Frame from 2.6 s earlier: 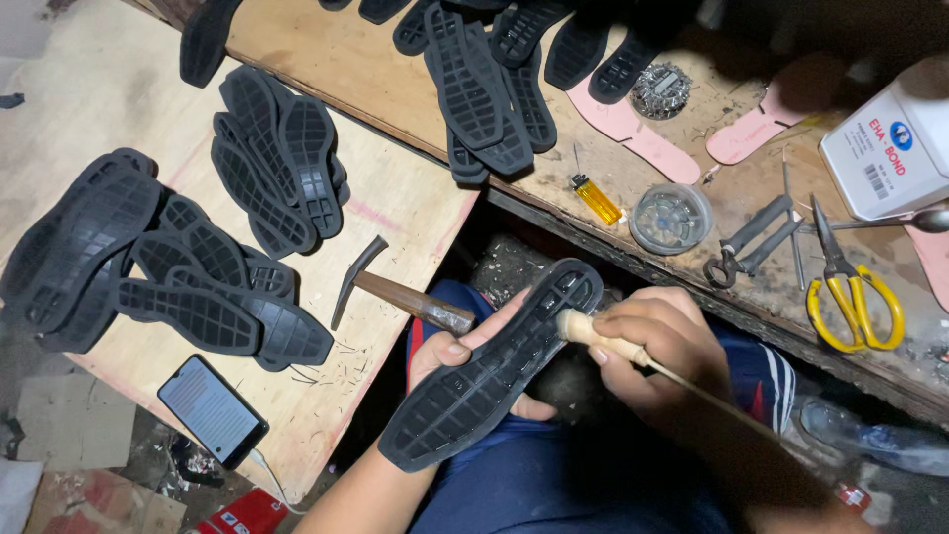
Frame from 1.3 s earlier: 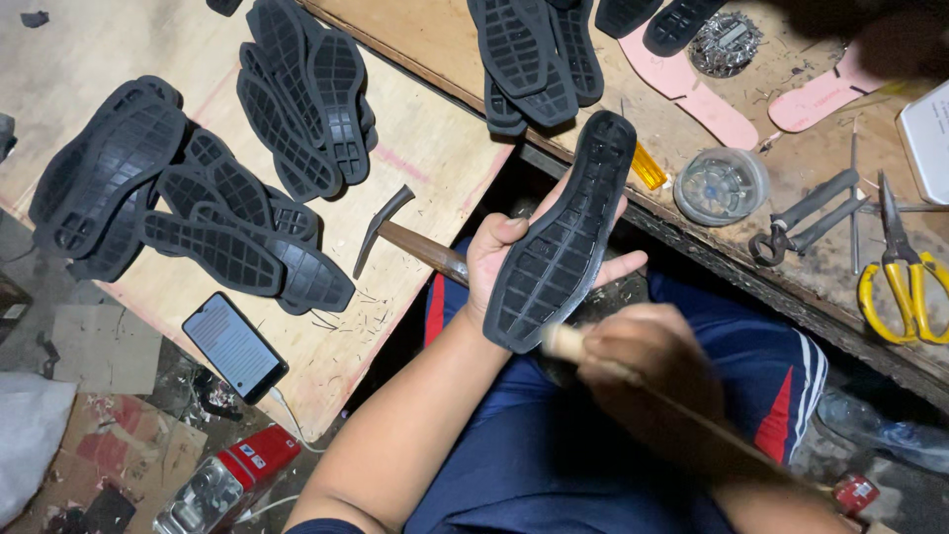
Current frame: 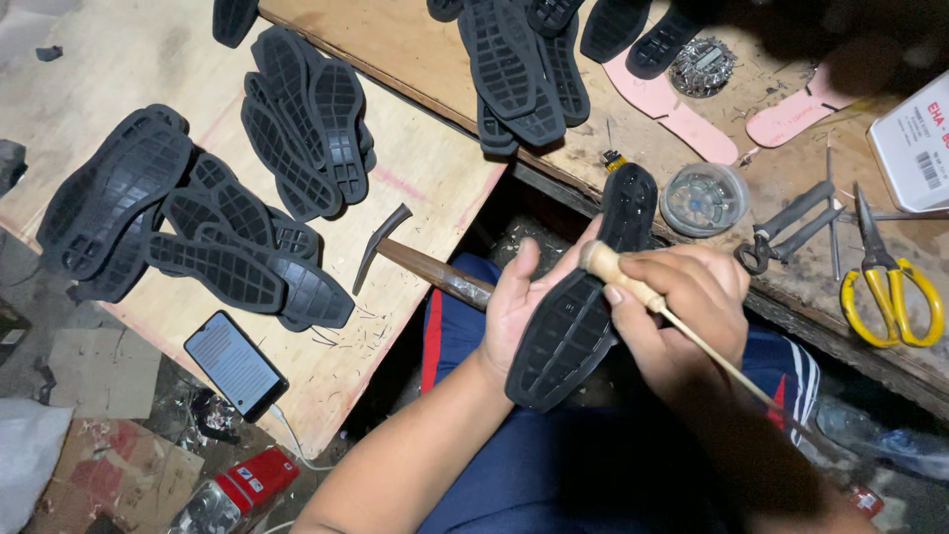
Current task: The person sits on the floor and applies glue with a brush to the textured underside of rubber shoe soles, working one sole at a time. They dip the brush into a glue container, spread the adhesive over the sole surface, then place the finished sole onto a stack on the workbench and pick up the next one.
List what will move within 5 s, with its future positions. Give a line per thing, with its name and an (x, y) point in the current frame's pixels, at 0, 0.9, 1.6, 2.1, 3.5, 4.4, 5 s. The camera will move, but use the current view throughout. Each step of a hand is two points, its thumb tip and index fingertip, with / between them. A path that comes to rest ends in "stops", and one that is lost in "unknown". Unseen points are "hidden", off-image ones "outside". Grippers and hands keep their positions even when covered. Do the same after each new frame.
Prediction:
wooden glue brush: (670, 316) (664, 324) (610, 350) (662, 334) (713, 372) (696, 368) (636, 351)
black rubber shoe sole: (584, 294) (553, 306) (557, 280) (471, 252) (337, 172) (283, 127) (272, 13)
left hand: (522, 233)/(616, 227) (510, 272)/(589, 234) (514, 244)/(578, 213) (427, 226)/(472, 201) (250, 108)/(216, 98) (285, 162)/(270, 145) (225, 24)/(218, 40)
right hand: (605, 298)/(620, 277) (607, 306)/(603, 298) (543, 345)/(550, 323) (614, 319)/(623, 296) (669, 353)/(671, 342) (636, 337)/(639, 331) (627, 330)/(636, 328)

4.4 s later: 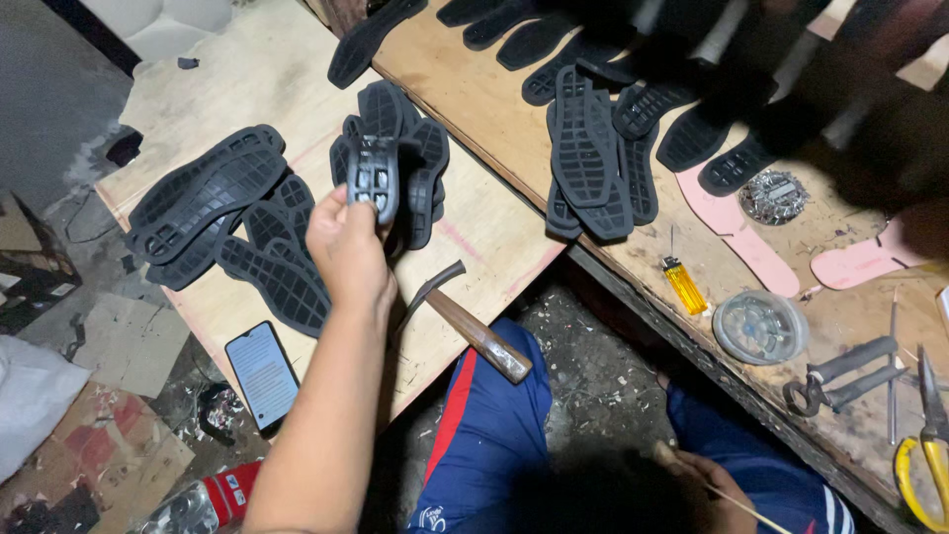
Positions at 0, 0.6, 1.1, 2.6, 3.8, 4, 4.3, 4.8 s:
wooden glue brush: (719, 494) (655, 456) hidden (716, 502) outside outside outside (806, 518)
black rubber shoe sole: (372, 171) (386, 66) (389, 42) (418, 83) stops
black rubber shoe sole: (581, 139) (581, 139) (581, 139) (579, 138) (431, 485) (372, 431) (441, 471) (392, 491)
left hand: (365, 202)/(356, 183) (346, 74)/(335, 85) (344, 56)/(341, 74) (599, 192)/(576, 179) (380, 351)/(488, 379) (324, 313)/(392, 318) (417, 367)/(471, 383) (366, 319)/(437, 356)
right hand: (660, 444)/(663, 436) (649, 431)/(659, 431) (642, 432)/(651, 435) (656, 441)/(661, 427) (724, 500)/(727, 495) (739, 511)/(739, 484) (731, 488)/(735, 471) (743, 475)/(728, 467)

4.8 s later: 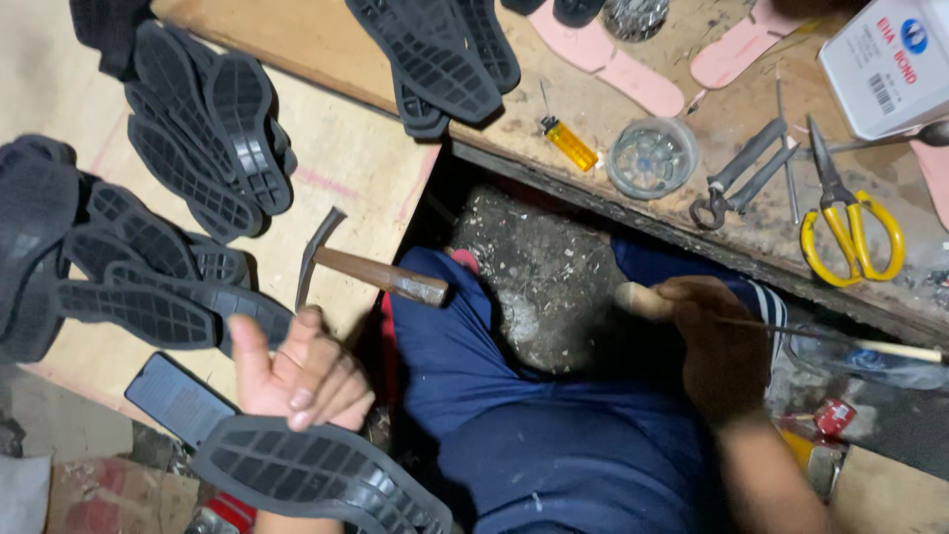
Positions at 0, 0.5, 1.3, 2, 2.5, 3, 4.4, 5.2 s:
wooden glue brush: (734, 322) (625, 507) (650, 518) (732, 291) (769, 310) (761, 342) (718, 146) (624, 353)
black rubber shoe sole: (323, 475) (380, 452) (400, 436) (242, 434) (425, 397) (461, 404) (454, 375) (505, 370)
left hand: (236, 316)/(317, 327) (325, 280)/(389, 294) (348, 267)/(409, 280) (154, 278)/(250, 305) (375, 296)/(432, 310) (457, 378)/(468, 350) (403, 319)/(484, 284) (499, 379)/(521, 266)
right hand: (674, 306)/(661, 304) (586, 484)/(546, 453) (598, 502)/(577, 507) (684, 269)/(674, 238) (745, 279)/(729, 241) (750, 311)/(702, 304) (656, 162)/(673, 139) (557, 321)/(566, 288)

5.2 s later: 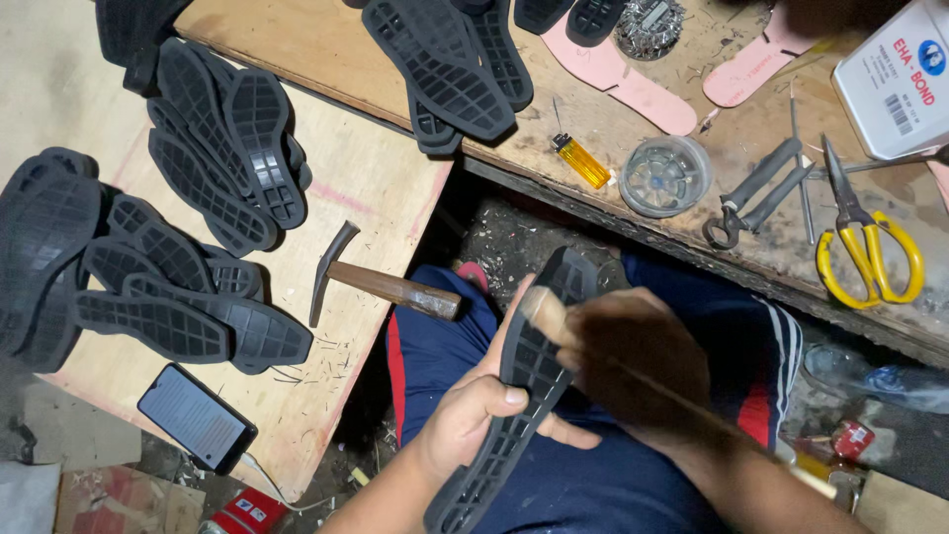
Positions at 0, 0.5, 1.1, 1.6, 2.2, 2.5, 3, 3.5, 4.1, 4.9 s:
wooden glue brush: (638, 374) (685, 312) (688, 365) (713, 244) (750, 175) (675, 304) (661, 357) (638, 396) (639, 400) (618, 368)
black rubber shoe sole: (516, 389) (488, 387) (481, 397) (484, 394) (481, 341) (498, 346) (502, 333) (517, 295) (516, 263) (539, 272)
left hand: (512, 399)/(533, 283) (473, 395)/(505, 271) (458, 398)/(529, 310) (475, 359)/(513, 293) (449, 371)/(487, 267) (465, 377)/(508, 271) (467, 366)/(503, 266) (488, 331)/(512, 225) (497, 290)/(512, 189) (509, 270)/(529, 197)
right hand: (569, 340)/(579, 307) (604, 294)/(618, 265) (613, 342)/(625, 312) (646, 244)/(651, 226) (680, 192)/(688, 172) (612, 315)/(612, 286) (575, 372)/(584, 351) (561, 399)/(562, 371) (565, 415)/(571, 396) (547, 381)/(548, 360)

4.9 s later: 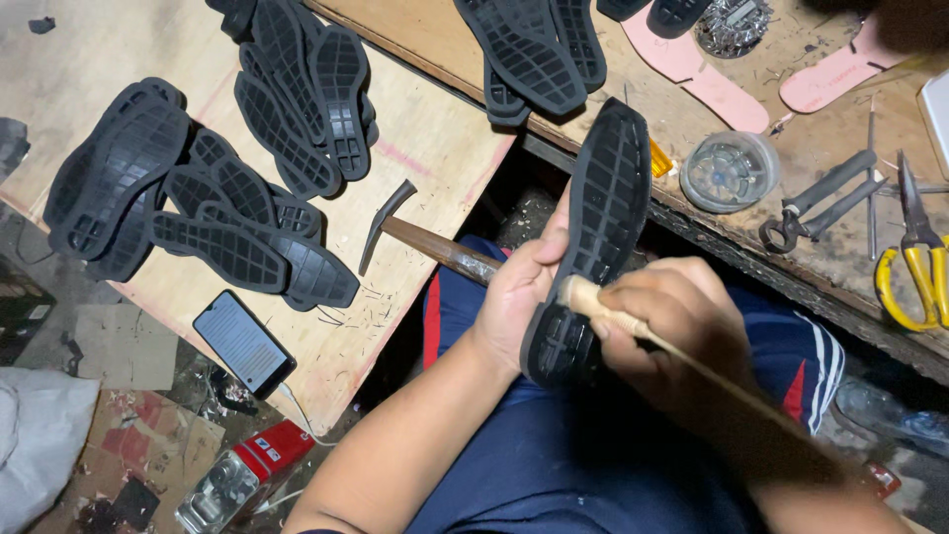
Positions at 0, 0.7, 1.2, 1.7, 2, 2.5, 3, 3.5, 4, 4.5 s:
wooden glue brush: (663, 343) (695, 290) (693, 290) (817, 165) (774, 159) (823, 162) (715, 273) (692, 302) (701, 309) (753, 293)
black rubber shoe sole: (593, 245) (573, 313) (562, 323) (534, 317) (530, 317) (559, 308) (575, 310) (572, 324) (565, 327) (559, 327)
left hand: (566, 236)/(593, 173) (491, 245)/(603, 245) (490, 272)/(593, 264) (414, 280)/(556, 255) (440, 261)/(557, 237) (487, 236)/(587, 215) (512, 235)/(608, 218) (507, 241)/(607, 234) (499, 253)/(602, 240) (484, 262)/(589, 246)
right hand: (587, 348)/(593, 326) (609, 303)/(613, 272) (623, 278)/(639, 255) (748, 173)/(759, 163) (736, 174)/(737, 163) (754, 157)/(769, 149) (641, 279)/(644, 253) (620, 291)/(630, 263) (636, 285)/(654, 257) (682, 281)/(696, 254)

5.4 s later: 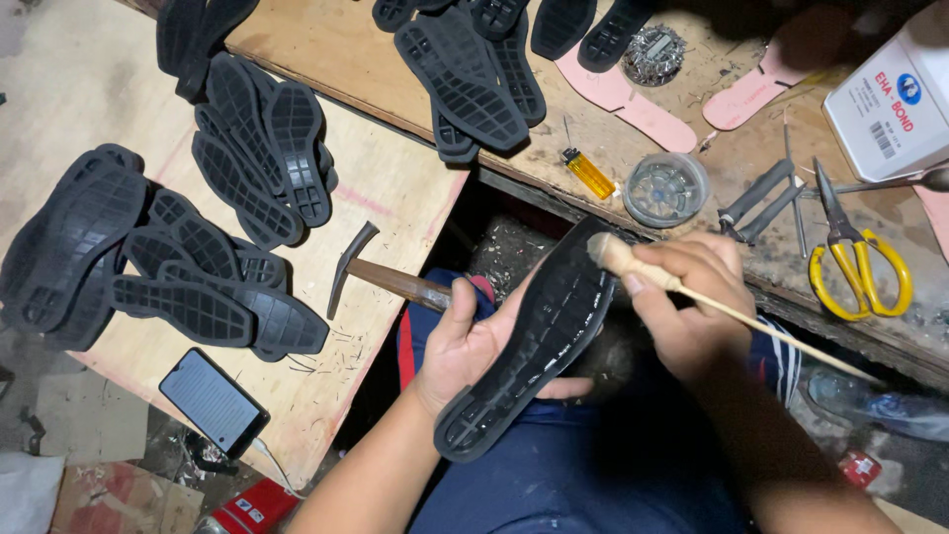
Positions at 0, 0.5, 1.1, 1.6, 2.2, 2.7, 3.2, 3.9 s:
wooden glue brush: (700, 297) (586, 428) (590, 396) (592, 407) (612, 377) (659, 314) (657, 346) (707, 309)
black rubber shoe sole: (534, 341) (523, 256) (513, 252) (495, 247) (513, 269) (514, 306) (502, 338) (498, 366)
left hand: (452, 277)/(560, 260) (489, 221)/(539, 199) (485, 212)/(515, 186) (456, 208)/(494, 178) (472, 230)/(524, 211) (476, 273)/(533, 266) (472, 293)/(544, 292) (473, 324)/(539, 313)
right hand: (622, 284)/(630, 249) (533, 395)/(527, 379) (531, 391)/(529, 364) (537, 395)/(533, 374) (549, 381)/(550, 357) (593, 311)/(599, 285) (595, 338)/(599, 313) (638, 308)/(638, 287)

